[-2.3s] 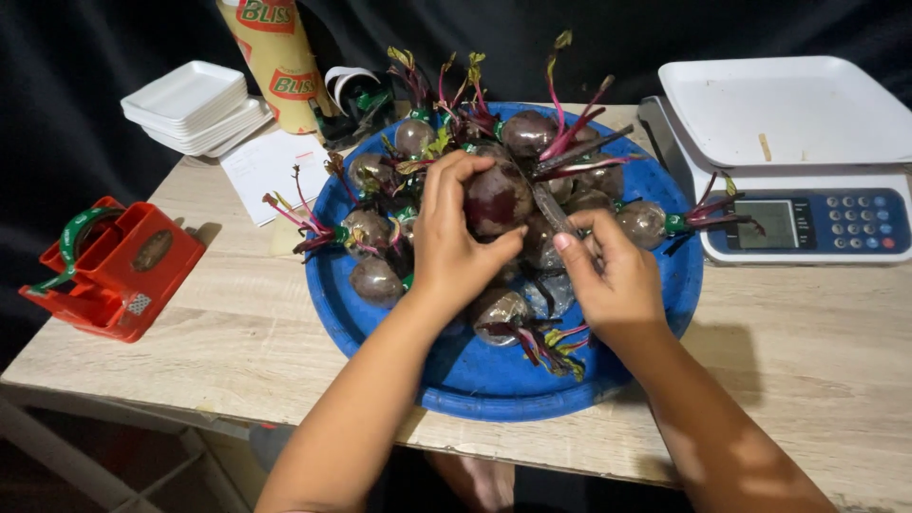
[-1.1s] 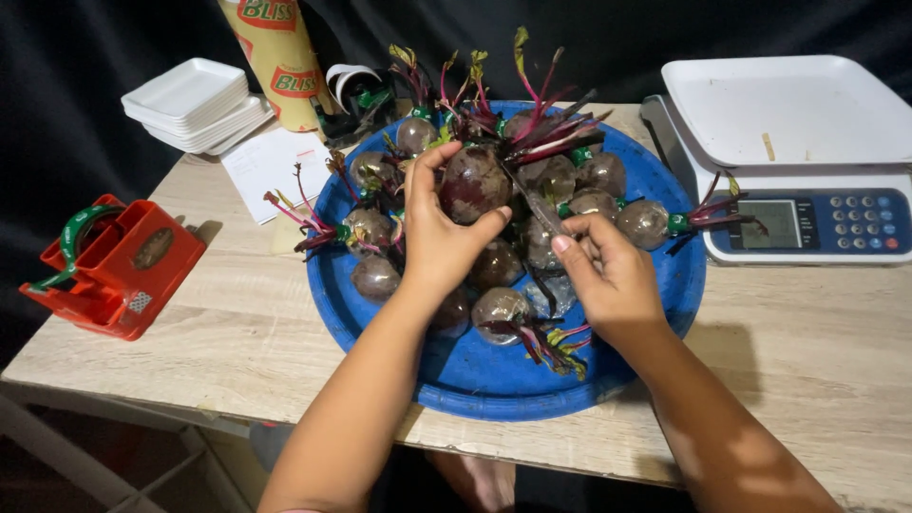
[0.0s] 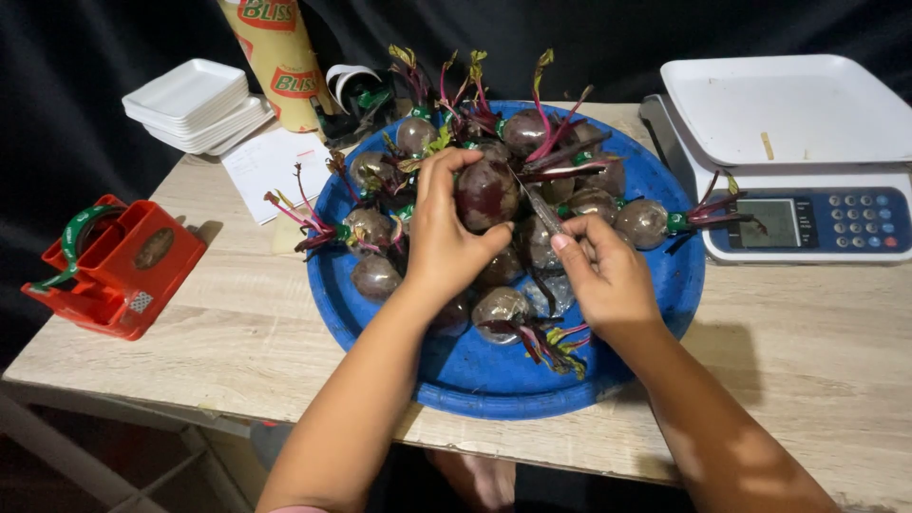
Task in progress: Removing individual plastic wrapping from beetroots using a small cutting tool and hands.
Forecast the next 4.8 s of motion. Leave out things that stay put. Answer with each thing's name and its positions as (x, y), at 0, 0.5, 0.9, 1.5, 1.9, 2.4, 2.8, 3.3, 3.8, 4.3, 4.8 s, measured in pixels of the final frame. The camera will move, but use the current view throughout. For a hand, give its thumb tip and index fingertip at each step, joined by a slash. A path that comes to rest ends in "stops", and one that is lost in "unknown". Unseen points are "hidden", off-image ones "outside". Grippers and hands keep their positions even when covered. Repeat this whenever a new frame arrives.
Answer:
large dark beetroot with red stems: (486, 192) (490, 194) (494, 196) (499, 202) (510, 207) (522, 206) (526, 205) (479, 188) stops
small knife with green and clear handle: (544, 212) (545, 212) (548, 213) (560, 216) (563, 204) (565, 213) (577, 202) (559, 207) (561, 205) (548, 216) (550, 217)
left hand: (507, 227)/(477, 158) (502, 230)/(484, 161) (510, 234)/(486, 163) (506, 237)/(495, 166) (530, 246)/(502, 173) (516, 202)/(477, 164) (513, 188)/(520, 200) (452, 158)/(484, 183) (455, 158)/(490, 188) (458, 160)/(485, 186) (462, 166)/(471, 178)
right hand: (559, 241)/(557, 241) (561, 239)/(558, 239) (563, 241)/(556, 242) (566, 241)/(575, 226) (576, 228)/(567, 221) (553, 235)/(566, 228) (564, 231)/(575, 221) (566, 230)/(565, 234) (571, 225)/(564, 233) (559, 237)/(555, 239) (559, 242)/(561, 232)

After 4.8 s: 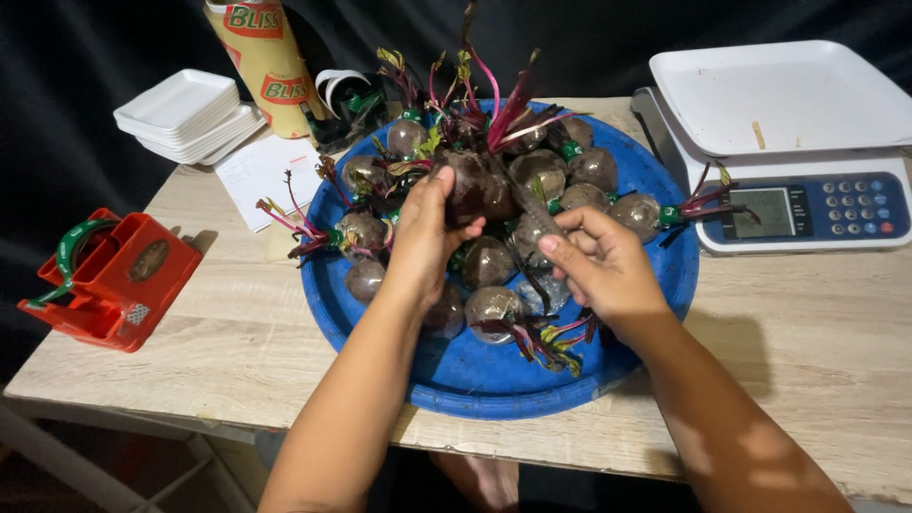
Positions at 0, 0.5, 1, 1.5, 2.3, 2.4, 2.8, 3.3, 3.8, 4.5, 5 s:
left hand: (448, 167)/(460, 178) (427, 160)/(464, 183) (435, 165)/(464, 185) (455, 178)/(460, 177) (451, 183)/(446, 160) (456, 187)/(448, 159) (475, 203)/(448, 152) (487, 209)/(452, 155) (485, 210)/(448, 154) (493, 213)/(455, 158) (503, 219)/(471, 165)
right hand: (549, 240)/(551, 229) (554, 231)/(547, 233) (558, 231)/(547, 251) (561, 225)/(552, 254) (562, 245)/(566, 222) (559, 247)/(563, 224) (557, 242)/(561, 227) (561, 239)/(565, 223) stops

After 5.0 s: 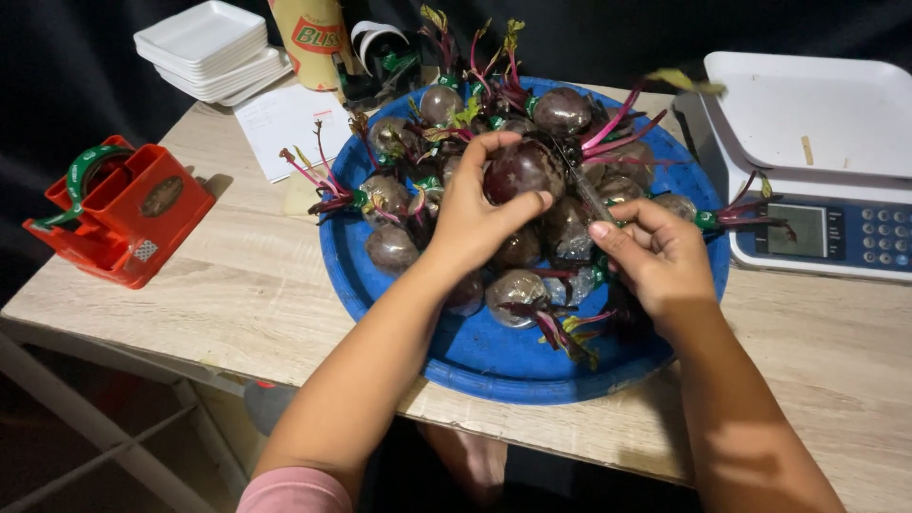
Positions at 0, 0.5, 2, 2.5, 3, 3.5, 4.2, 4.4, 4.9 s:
large dark beetroot with red stems: (523, 174) (519, 169) (523, 173) (518, 170) (506, 158) (507, 162) (520, 170) (514, 165) (510, 156)
small knife with green and clear handle: (591, 198) (613, 191) (589, 202) (600, 197) (588, 198) (582, 204) (584, 200) (600, 193) (579, 202)
left hand: (547, 200)/(519, 139) (543, 205)/(508, 133) (541, 173)/(519, 139) (548, 187)/(518, 134) (540, 185)/(495, 124) (536, 184)/(503, 129) (547, 198)/(510, 133) (546, 199)/(503, 127) (547, 179)/(504, 118)
right hand: (601, 226)/(603, 219) (614, 223)/(631, 209) (593, 228)/(607, 212) (595, 227)/(623, 206) (600, 228)/(602, 223) (593, 230)/(598, 221) (593, 229)/(607, 216) (604, 223)/(625, 208) (590, 231)/(602, 219)

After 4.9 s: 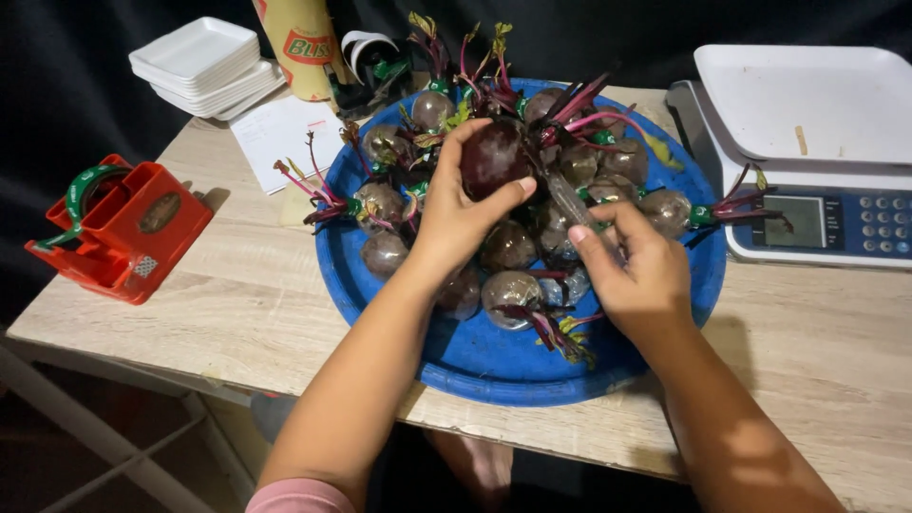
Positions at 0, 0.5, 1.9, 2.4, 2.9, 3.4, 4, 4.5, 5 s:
large dark beetroot with red stems: (497, 160) (494, 160) (510, 173) (502, 168) (505, 163) (507, 159) (483, 150) stops
small knife with green and clear handle: (570, 202) (571, 200) (581, 199) (621, 178) (573, 200) (583, 195) (597, 188) (586, 194) (584, 199)
left hand: (535, 181)/(491, 122) (516, 162)/(487, 117) (536, 208)/(496, 126) (531, 206)/(493, 124) (533, 202)/(497, 117) (542, 194)/(494, 116) (516, 189)/(466, 112) (511, 168)/(440, 112) (515, 178)/(443, 110)
right hand: (582, 231)/(594, 219) (589, 228)/(590, 220) (591, 225)/(606, 208) (629, 206)/(626, 200) (590, 227)/(581, 224) (596, 226)/(592, 218) (607, 217)/(608, 208) (590, 226)/(602, 208) (597, 231)/(609, 211)

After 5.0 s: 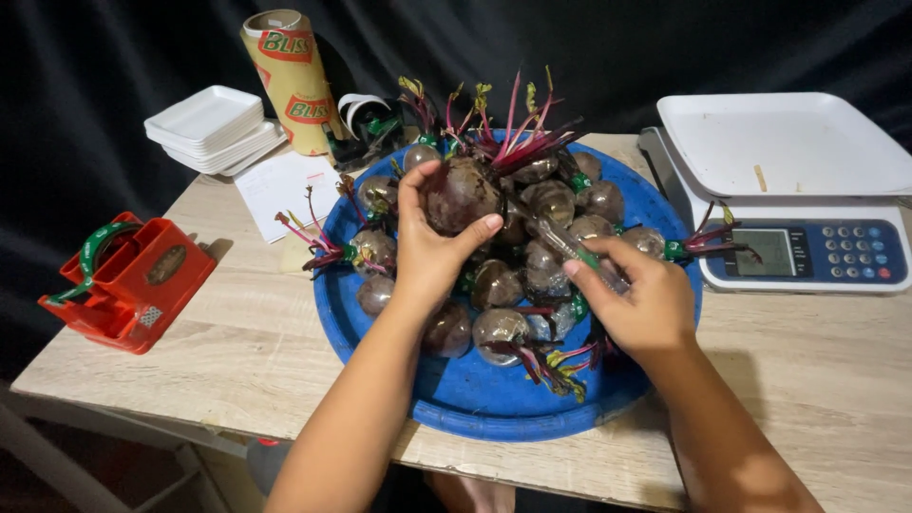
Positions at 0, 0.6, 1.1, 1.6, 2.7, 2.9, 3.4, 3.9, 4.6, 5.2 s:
large dark beetroot with red stems: (462, 197) (465, 193) (464, 194) (467, 197) (470, 201) (473, 202) (482, 207) (477, 204) (471, 200) (463, 202)
small knife with green and clear handle: (561, 239) (568, 238) (564, 237) (547, 242) (554, 239) (552, 237) (557, 238) (553, 239) (584, 218) (594, 221)
left hand: (496, 223)/(429, 165) (472, 198)/(449, 172) (467, 194)/(454, 177) (486, 209)/(448, 168) (500, 219)/(452, 168) (503, 224)/(450, 167) (518, 238)/(457, 173) (512, 228)/(457, 186) (507, 226)/(446, 166) (484, 204)/(453, 181)
right hand: (575, 268)/(585, 249) (579, 264)/(592, 245) (575, 267)/(587, 245) (561, 271)/(565, 252) (561, 268)/(572, 248) (563, 267)/(571, 248) (565, 264)/(571, 247) (565, 265)/(569, 249) (590, 250)/(603, 234) (600, 252)/(607, 235)

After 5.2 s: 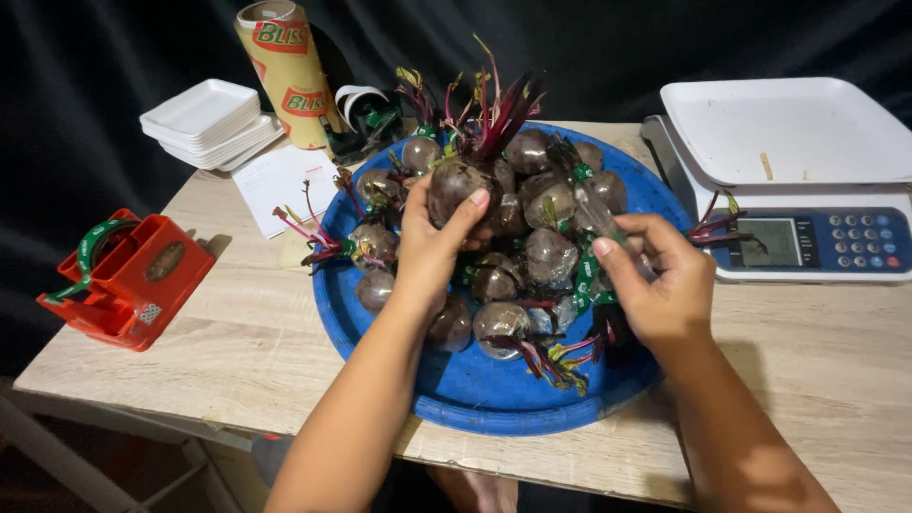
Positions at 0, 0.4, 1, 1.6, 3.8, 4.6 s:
small knife with green and clear handle: (596, 212) (588, 237) (624, 242) (641, 208) hidden hidden
left hand: (483, 195)/(452, 173) (477, 189)/(466, 185) (487, 219)/(440, 163) (496, 214)/(439, 165) (447, 180)/(463, 197) (444, 187)/(460, 191)
right hand: (602, 244)/(609, 226) (606, 256)/(597, 237) (647, 266)/(631, 253) (655, 229)/(642, 227) unknown

